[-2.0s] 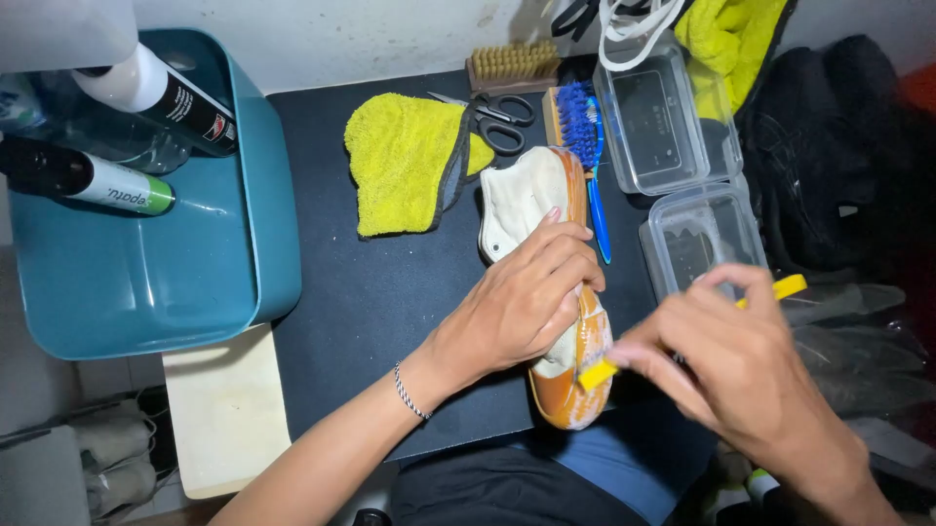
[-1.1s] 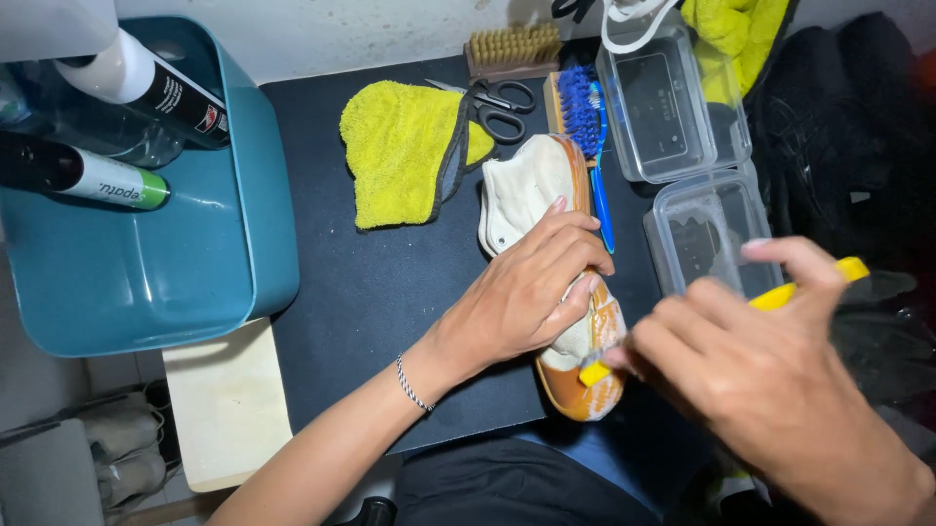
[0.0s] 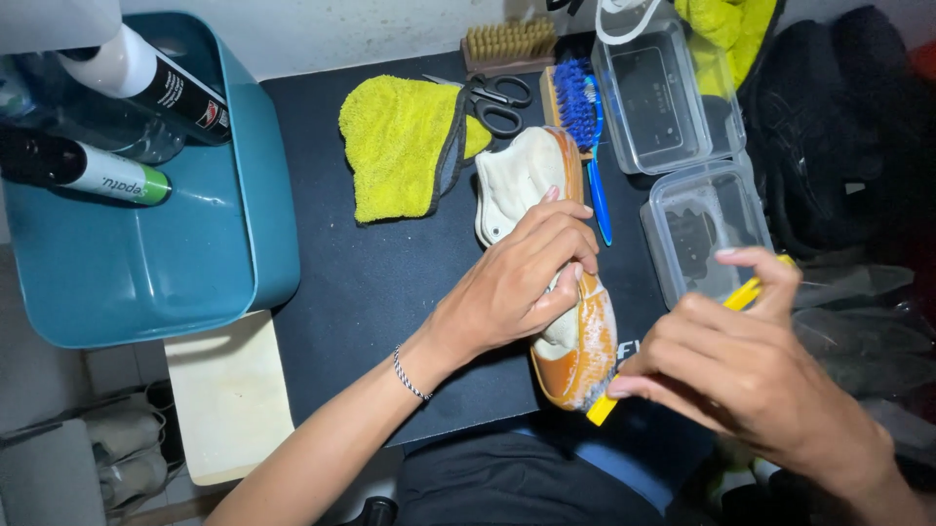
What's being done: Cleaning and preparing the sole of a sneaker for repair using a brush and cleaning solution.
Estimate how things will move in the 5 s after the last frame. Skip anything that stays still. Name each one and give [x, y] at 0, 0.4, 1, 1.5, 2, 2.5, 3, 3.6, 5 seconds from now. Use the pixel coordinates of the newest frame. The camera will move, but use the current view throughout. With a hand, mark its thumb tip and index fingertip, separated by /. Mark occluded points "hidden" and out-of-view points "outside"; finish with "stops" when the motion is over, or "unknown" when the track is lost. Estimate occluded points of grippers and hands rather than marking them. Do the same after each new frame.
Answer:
yellow toothbrush: [692, 338] [669, 336] [687, 353] [678, 349] [684, 335] [730, 275] [698, 314] [707, 311] [689, 412]
left hand: [572, 263]/[587, 274] [563, 262]/[579, 273] [560, 265]/[579, 276] [562, 267]/[580, 278] [564, 260]/[588, 264] [589, 264]/[600, 262] [594, 269]/[604, 264] [573, 264]/[603, 277] [621, 255]/[600, 252]
right hand: [607, 383]/[656, 381] [611, 373]/[626, 369] [600, 379]/[627, 383] [603, 388]/[617, 380] [609, 356]/[633, 356] [624, 281]/[661, 289] [611, 351]/[653, 356] [640, 320]/[657, 320] [652, 382]/[660, 388]

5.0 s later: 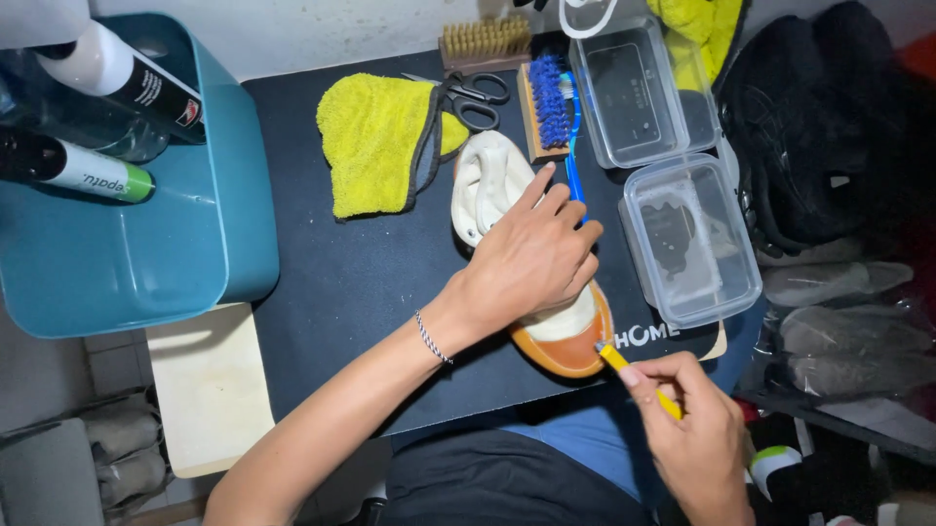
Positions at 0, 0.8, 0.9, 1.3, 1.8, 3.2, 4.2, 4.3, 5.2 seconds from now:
white canvas sneaker with orange sole: [526, 254] [507, 255] stops
yellow toothbrush: [667, 405] [657, 385] [674, 369] [649, 381] [674, 370] [611, 395] [649, 407] [669, 395] [644, 388]
left hand: [596, 247]/[577, 244] [576, 250]/[557, 249] stops
right hand: [630, 374]/[639, 381] [588, 364]/[613, 374] [614, 338]/[631, 354] [587, 363]/[612, 375] [612, 337]/[636, 351] [540, 371]/[575, 378] [589, 384]/[613, 392] [615, 361]/[643, 385] [629, 364]/[617, 308]

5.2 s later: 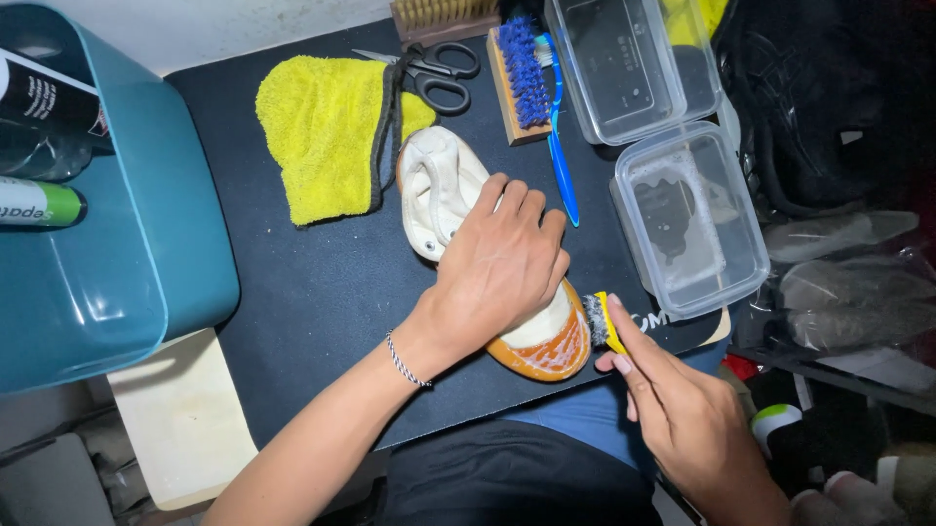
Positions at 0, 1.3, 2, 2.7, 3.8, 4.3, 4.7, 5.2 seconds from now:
yellow toothbrush: [643, 392] [625, 434] [663, 386] [681, 368] [686, 359] [619, 374] [642, 348] [651, 389]
right hand: [627, 366]/[611, 305] [627, 434]/[602, 367] [633, 378]/[593, 351] [653, 369]/[598, 355] [633, 351]/[606, 329] [590, 380]/[546, 360] [612, 369]/[576, 341] [614, 376]/[588, 342]

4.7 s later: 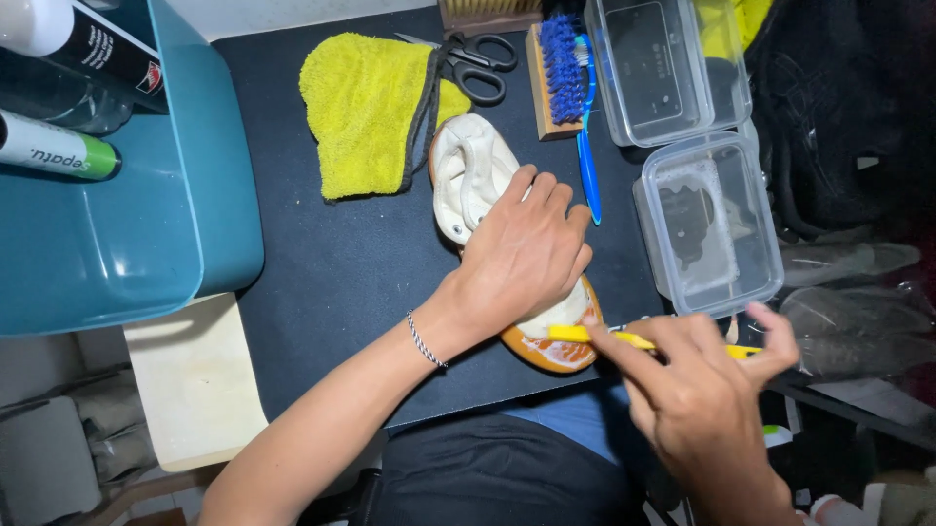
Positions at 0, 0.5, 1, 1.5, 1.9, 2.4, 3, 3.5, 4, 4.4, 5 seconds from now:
white canvas sneaker with orange sole: [513, 243] [515, 244] [513, 243] [513, 243] [507, 259] [506, 263] [513, 269] [519, 270] [517, 274] [500, 264] [494, 262]
yellow toothbrush: [658, 343] [664, 384] [671, 384] [675, 384] [640, 404] [656, 382] [657, 341] [630, 360] [643, 357] [628, 412] [592, 414]
left hand: [584, 236]/[560, 240] [585, 235]/[561, 239] [593, 228]/[568, 230] [598, 231]/[568, 234] [554, 260]/[531, 263] [557, 266]/[532, 273] [556, 269]/[537, 281] [563, 273]/[540, 285] [570, 273]/[545, 284] [545, 251]/[518, 272] [550, 241]/[520, 264]
right hand: [626, 363]/[594, 332] [628, 370]/[605, 335] [638, 356]/[627, 327] [629, 350]/[625, 317] [602, 404]/[592, 387] [618, 378]/[591, 359] [608, 344]/[586, 331] [610, 375]/[558, 369] [615, 375]/[576, 355] [584, 406]/[578, 398] [551, 416]/[549, 413]

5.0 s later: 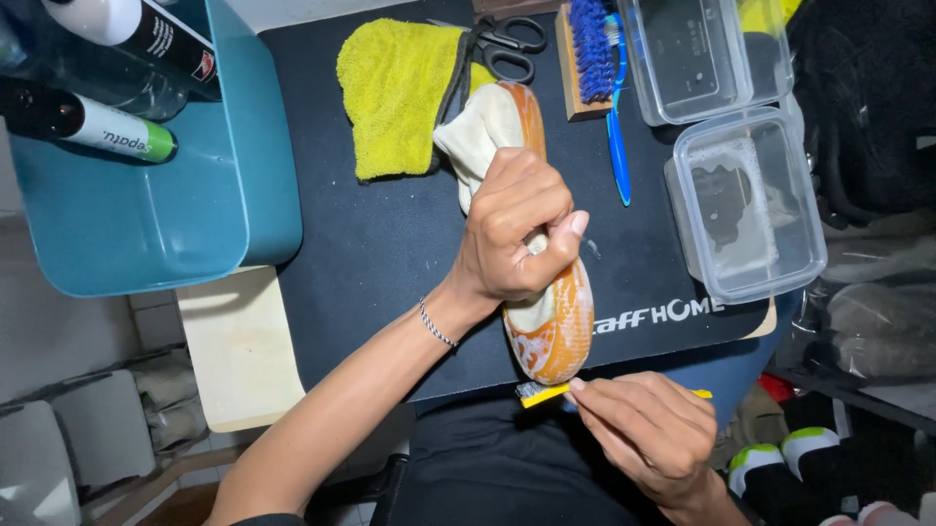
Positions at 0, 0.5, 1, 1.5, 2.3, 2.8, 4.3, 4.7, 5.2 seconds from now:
white canvas sneaker with orange sole: [521, 234] [534, 229] [536, 221] [563, 220] [560, 224] [555, 227] [543, 234] [532, 239] [540, 236]
yellow toothbrush: [617, 392] [623, 394] [637, 386] [652, 350] [644, 356] [648, 360] [634, 373] [628, 369] [634, 358]
left hand: [577, 212]/[546, 237] [615, 203]/[566, 237] [644, 193]/[581, 188] [653, 323]/[632, 228] [648, 320]/[634, 223] [648, 317]/[628, 223] [643, 320]/[620, 226] [628, 316]/[612, 227] [636, 327]/[615, 225]
right hand: [576, 393]/[574, 388] [582, 390]/[586, 387] [637, 354]/[641, 346] [653, 314]/[654, 286] [642, 324]/[656, 291] [645, 328]/[661, 294] [631, 335]/[648, 297] [625, 336]/[638, 301] [634, 320]/[654, 285]

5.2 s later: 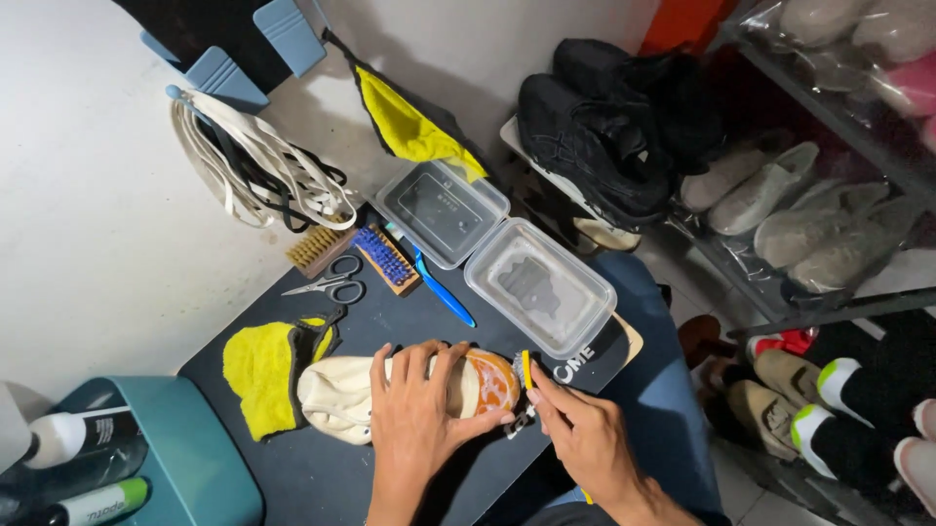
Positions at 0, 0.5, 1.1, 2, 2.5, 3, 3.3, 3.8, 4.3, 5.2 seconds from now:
yellow toothbrush: [553, 430] [557, 455] [551, 435] [552, 465] [556, 445] [555, 440] [552, 417] [570, 420] [566, 443] [557, 426]
right hand: [534, 400]/[531, 364] [539, 433]/[536, 393] [531, 405]/[530, 367] [534, 437]/[532, 397] [535, 413]/[532, 375] [532, 410]/[529, 368] [523, 384]/[513, 344] [541, 389]/[517, 355] [540, 408]/[528, 375] [535, 390]/[521, 356]

